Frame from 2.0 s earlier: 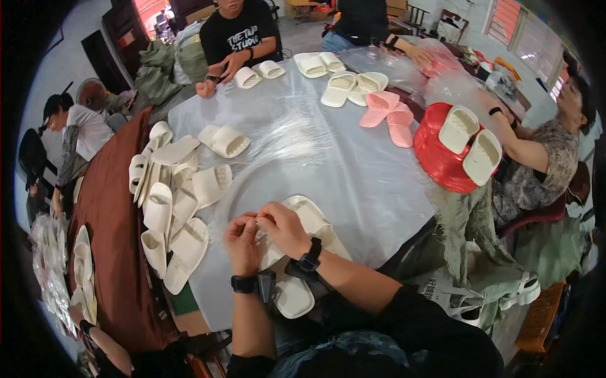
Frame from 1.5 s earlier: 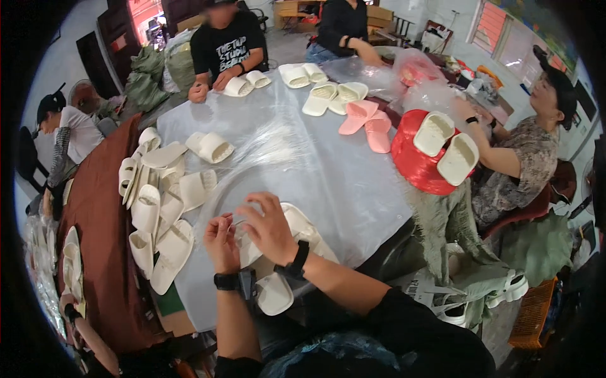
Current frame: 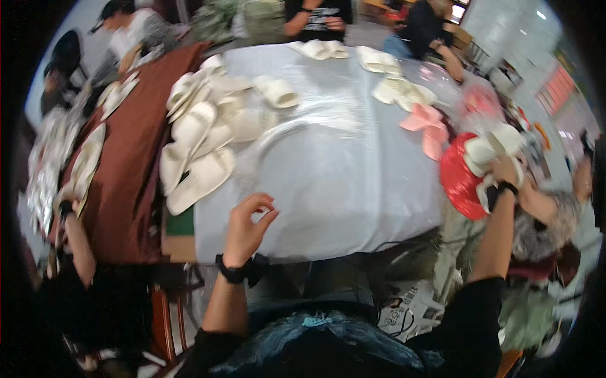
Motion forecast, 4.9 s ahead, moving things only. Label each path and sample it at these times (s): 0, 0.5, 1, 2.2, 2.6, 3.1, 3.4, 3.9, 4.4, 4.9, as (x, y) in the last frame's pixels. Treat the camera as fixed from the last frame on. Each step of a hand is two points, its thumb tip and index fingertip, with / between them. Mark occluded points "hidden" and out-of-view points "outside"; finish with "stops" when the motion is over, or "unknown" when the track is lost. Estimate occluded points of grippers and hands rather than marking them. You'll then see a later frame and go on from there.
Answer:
tied pair of cream slippers: (496, 165) (471, 149) (475, 152) stops
cream slide slipper: (193, 132) (193, 132) (188, 137) (424, 128) (329, 182) (324, 203) (324, 194) (318, 189) stops
cream slide slipper: (171, 167) (171, 167) hidden (329, 209) (308, 210) (281, 210) (291, 204) (286, 203) stops
left hand: (275, 212)/(270, 209) (189, 206)/(184, 204) (184, 169)/(174, 157) (330, 205)/(329, 196) (309, 214)/(312, 205) (279, 225)/(272, 197) (276, 211)/(279, 185) (236, 171)/(234, 156) (260, 143)/(259, 141) (296, 119)/(294, 117)
right hand: (495, 159)/(497, 160) (482, 147)/(487, 146) (332, 158)/(331, 144) (467, 119)/(453, 112) (346, 135)/(340, 135) (335, 202)/(324, 171) (328, 188)/(321, 164) (301, 108)/(300, 104) (306, 116)/(305, 119) (305, 112)/(304, 112)

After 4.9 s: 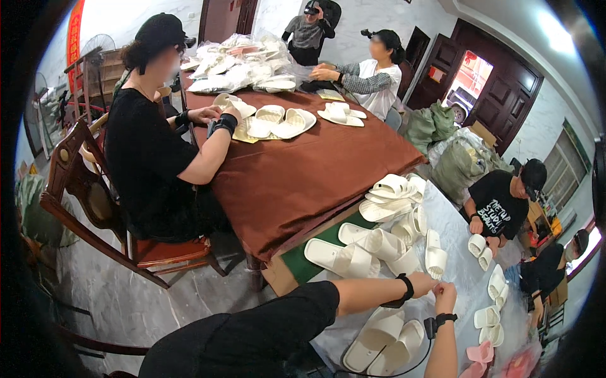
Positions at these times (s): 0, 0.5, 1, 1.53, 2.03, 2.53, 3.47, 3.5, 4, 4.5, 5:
thin clear plastic tie: hidden (447, 285) (444, 285) (389, 338) (367, 353) (392, 325) hidden hidden hidden hidden (406, 318)
left hand: (429, 292)/(430, 288) (418, 292)/(418, 291) (432, 280)/(432, 280) (378, 338)/(374, 336) (360, 342)/(360, 340) (397, 309)/(399, 307) (397, 330)/(395, 324) (398, 331)/(396, 326) (396, 328)/(395, 319) (397, 327)/(397, 321) (417, 303)/(413, 306)
right hand: (437, 291)/(436, 291) (474, 275)/(476, 277) (517, 318)/(517, 323) outside/(441, 374) (368, 367)/(366, 368) (381, 347)/(378, 350) (376, 332)/(369, 332) (377, 333)/(370, 333) (375, 336)/(370, 333) (373, 336)/(370, 341) (382, 361)/(377, 360)

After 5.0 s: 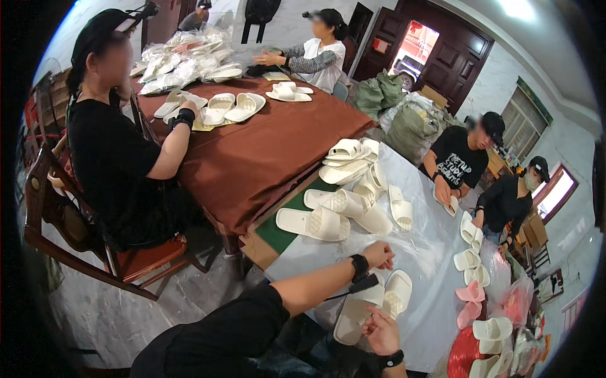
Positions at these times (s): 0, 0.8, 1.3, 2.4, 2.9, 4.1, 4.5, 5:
thin clear plastic tie: (388, 269) (402, 299) (395, 289) (391, 286) (405, 266) (386, 267) (388, 272) (393, 270)
left hand: (394, 254)/(392, 257) (407, 279)/(407, 279) (401, 275)/(398, 276) (393, 274)/(388, 272) (403, 263)/(401, 264) (388, 263)/(394, 250) (388, 271)/(389, 273) (393, 268)/(393, 269)
right hand: (377, 313)/(372, 313) (384, 338)/(385, 335) (387, 313)/(387, 313) (384, 310)/(387, 302) (413, 266)/(410, 264) (387, 271)/(389, 269) (392, 269)/(393, 272) (400, 270)/(396, 267)

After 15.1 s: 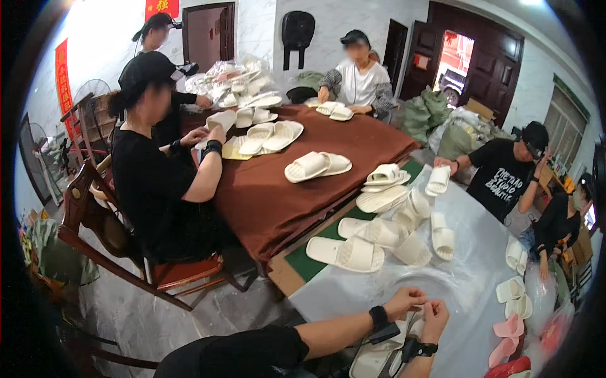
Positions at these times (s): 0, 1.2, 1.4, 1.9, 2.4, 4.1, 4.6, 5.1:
cream slide slipper: (405, 342) (421, 330) (422, 331) (536, 349) hidden hidden hidden hidden
cream slide slipper: (376, 352) (388, 347) (388, 349) (515, 361) outside hidden hidden hidden
cream slide slipper: (346, 254) (346, 254) (346, 254) (346, 254) (346, 254) (370, 241) (413, 334) (421, 345)
cream slide slipper: (370, 232) (370, 232) (370, 232) (370, 232) (370, 232) (393, 239) (382, 334) (382, 334)
left hand: (426, 296)/(426, 297) (421, 295)/(419, 293) (424, 304)/(422, 301) (419, 323)/(416, 320) (350, 297)/(349, 294) (387, 238)/(397, 212) (404, 369)/(441, 347) (363, 337)/(379, 323)
right hand: (427, 304)/(428, 305) (391, 345)/(399, 333) (399, 344)/(406, 335) (489, 349)/(498, 346) (534, 352)/(538, 353) (388, 304)/(423, 271) (429, 349)/(464, 329) (434, 349)/(449, 333)

